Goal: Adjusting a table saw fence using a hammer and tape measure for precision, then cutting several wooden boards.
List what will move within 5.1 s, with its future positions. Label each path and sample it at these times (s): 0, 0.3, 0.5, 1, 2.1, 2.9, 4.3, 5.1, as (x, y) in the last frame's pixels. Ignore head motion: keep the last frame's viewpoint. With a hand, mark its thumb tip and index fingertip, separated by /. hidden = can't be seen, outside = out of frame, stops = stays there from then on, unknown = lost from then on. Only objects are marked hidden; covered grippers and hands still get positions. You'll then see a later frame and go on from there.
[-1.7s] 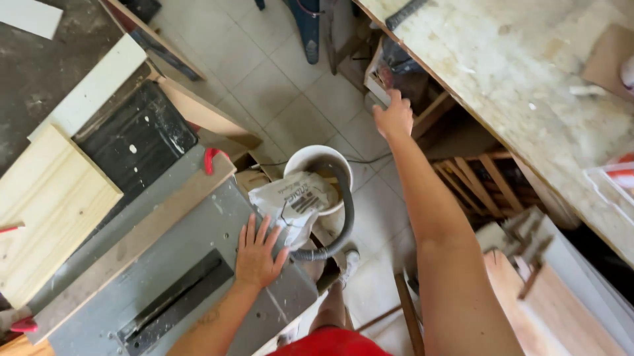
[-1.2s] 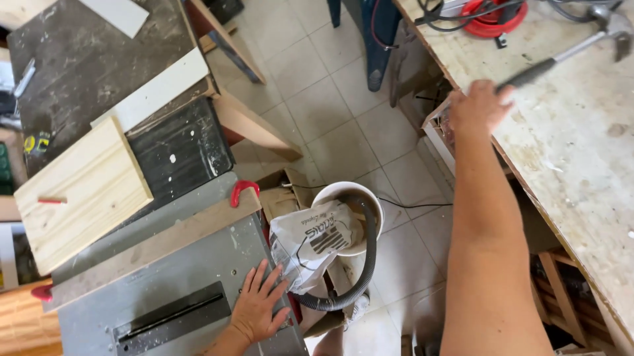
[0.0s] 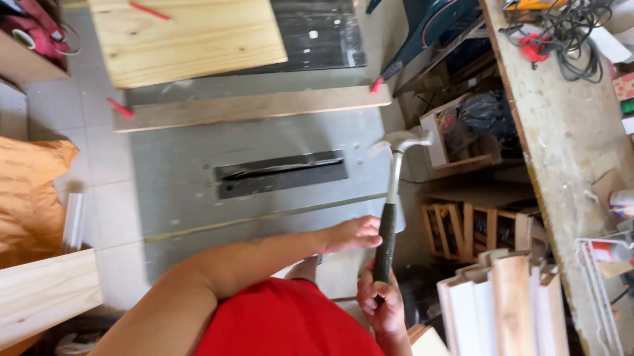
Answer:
claw hammer with black grip: (390, 203) (206, 223) (139, 217) (53, 203) (46, 161) (53, 138) (333, 125) (186, 23)
left hand: (379, 241)/(386, 230) (241, 261)/(242, 250) (160, 250)/(158, 228) (43, 229)/(70, 201) (24, 179)/(55, 157) (24, 149)/(63, 136) (315, 130)/(333, 122) (159, 31)/(181, 21)
right hand: (369, 286)/(368, 267) (229, 305)/(232, 313) (219, 294)/(220, 289) (175, 281)/(207, 244) (160, 265)/(198, 236) (160, 264)/(198, 231) (165, 264)/(204, 229) (174, 229)/(203, 224)

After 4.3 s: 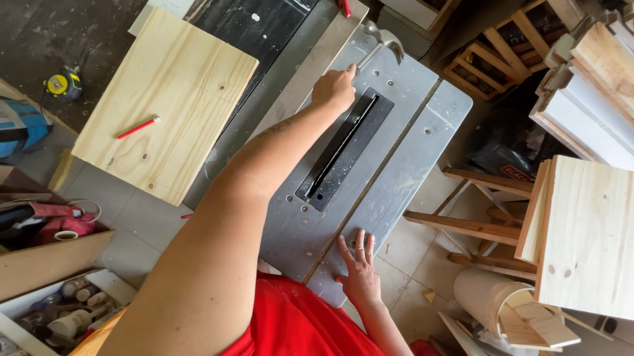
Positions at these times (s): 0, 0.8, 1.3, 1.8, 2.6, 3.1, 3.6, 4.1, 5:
claw hammer with black grip: (359, 66) (188, 105) (129, 85) (121, 94) stops
yellow and black tape measure: (63, 85) (63, 85) (63, 85) (58, 86) (259, 244) (281, 274) (358, 267) (370, 233) (373, 222)
left hand: (346, 86)/(352, 65) (170, 131)/(174, 108) (118, 107)/(114, 84) (72, 101)/(44, 76) (253, 281)/(255, 234) (270, 269)/(263, 259) (266, 172)/(263, 175) (280, 152)/(275, 156) (281, 156)/(275, 162)
right hand: (341, 281)/(341, 236) (323, 254)/(336, 233) (215, 237)/(228, 225) (216, 259)/(231, 246) (250, 260)/(268, 224) (260, 285)/(272, 266) (354, 265)/(348, 262) (366, 227)/(363, 230) (367, 219)/(368, 221)

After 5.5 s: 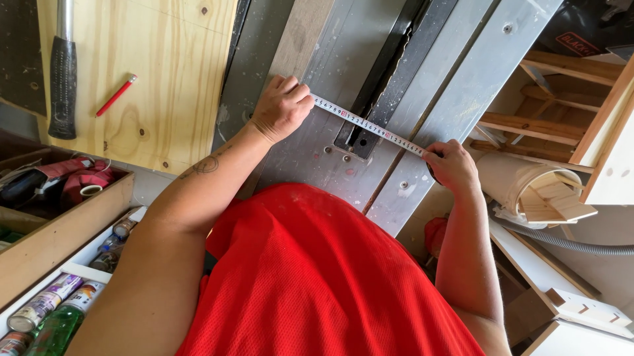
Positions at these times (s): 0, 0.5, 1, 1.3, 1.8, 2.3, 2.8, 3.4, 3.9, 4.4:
yellow and black tape measure: (434, 161) (429, 167) (435, 162) (435, 162) (434, 163) (482, 141) (498, 95) (492, 93) (492, 88) (494, 85)
left hand: (312, 95)/(304, 106) (300, 103)/(298, 113) (306, 93)/(303, 105) (306, 93)/(303, 104) (305, 93)/(301, 106) (328, 51)/(328, 64) (334, 4)/(344, 13) outside/(347, 10) outside/(351, 4) outside/(337, 3)
right hand: (425, 156)/(424, 157) (420, 162)/(421, 165) (424, 156)/(425, 157) (424, 156)/(426, 157) (424, 156)/(425, 157) (465, 138)/(463, 137) (486, 87)/(479, 95) (476, 85)/(473, 86) (479, 78)/(475, 80) (483, 78)/(475, 83)

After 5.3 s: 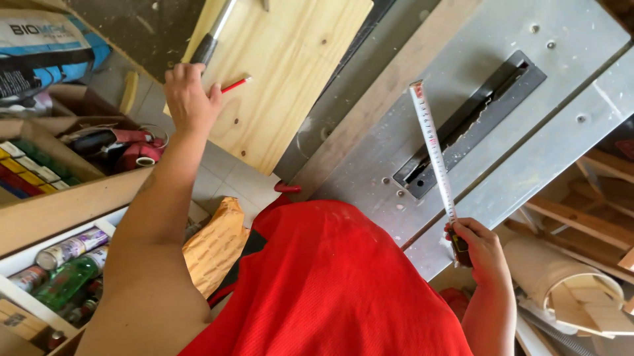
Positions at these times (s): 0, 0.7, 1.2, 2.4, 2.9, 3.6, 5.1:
claw hammer with black grip: (212, 38) (235, 135) (299, 262) (286, 233) (224, 75) (228, 64) (228, 64)
yellow and black tape measure: (460, 244) (411, 238) (424, 236) (419, 240) (410, 255) (385, 222) (471, 208)
left hand: (216, 85)/(202, 72) (229, 150)/(222, 147) (289, 288)/(283, 278) (278, 263)/(267, 250) (230, 94)/(215, 93) (384, 228)/(392, 205) (384, 129)/(380, 137)
right hand: (455, 224)/(448, 228) (412, 221)/(404, 219) (432, 221)/(418, 214) (428, 231)/(414, 217) (407, 250)/(404, 232) (355, 233)/(386, 202) (470, 206)/(458, 206)

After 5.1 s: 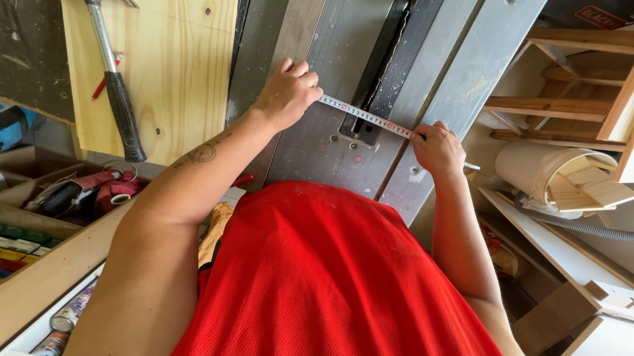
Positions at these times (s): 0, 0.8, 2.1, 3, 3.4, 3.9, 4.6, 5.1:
claw hammer with black grip: (112, 73) (112, 73) (112, 73) (112, 73) (112, 73) (112, 73) (143, 132) (266, 252)
left hand: (307, 86)/(305, 97) (314, 86)/(308, 95) (306, 89)/(307, 95) (306, 89)/(305, 95) (306, 89)/(305, 95) (185, 59)/(172, 49) (154, 163)/(134, 155) (262, 278)/(257, 255)
right hand: (420, 136)/(411, 140) (414, 134)/(414, 137) (402, 134)/(403, 138) (404, 129)/(404, 134) (405, 130)/(404, 134) stops

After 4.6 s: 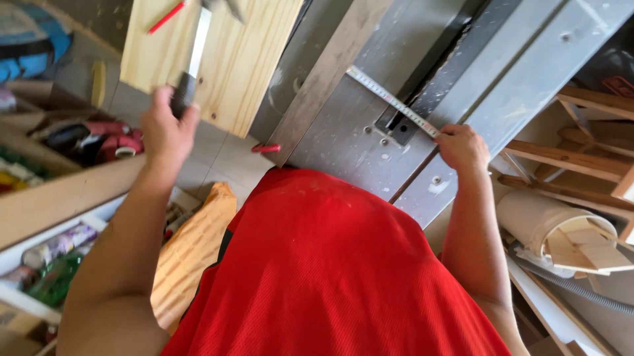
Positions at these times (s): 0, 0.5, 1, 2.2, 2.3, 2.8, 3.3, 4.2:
claw hammer with black grip: (189, 75) (273, 225) (277, 227) (278, 201) (277, 197) (287, 190) (286, 187) (282, 230)
left hand: (192, 106)/(175, 94) (264, 249)/(265, 225) (271, 251)/(270, 226) (263, 228)/(265, 205) (264, 225)/(264, 201) (274, 220)/(277, 194) (271, 217)/(273, 193) (250, 269)/(267, 232)

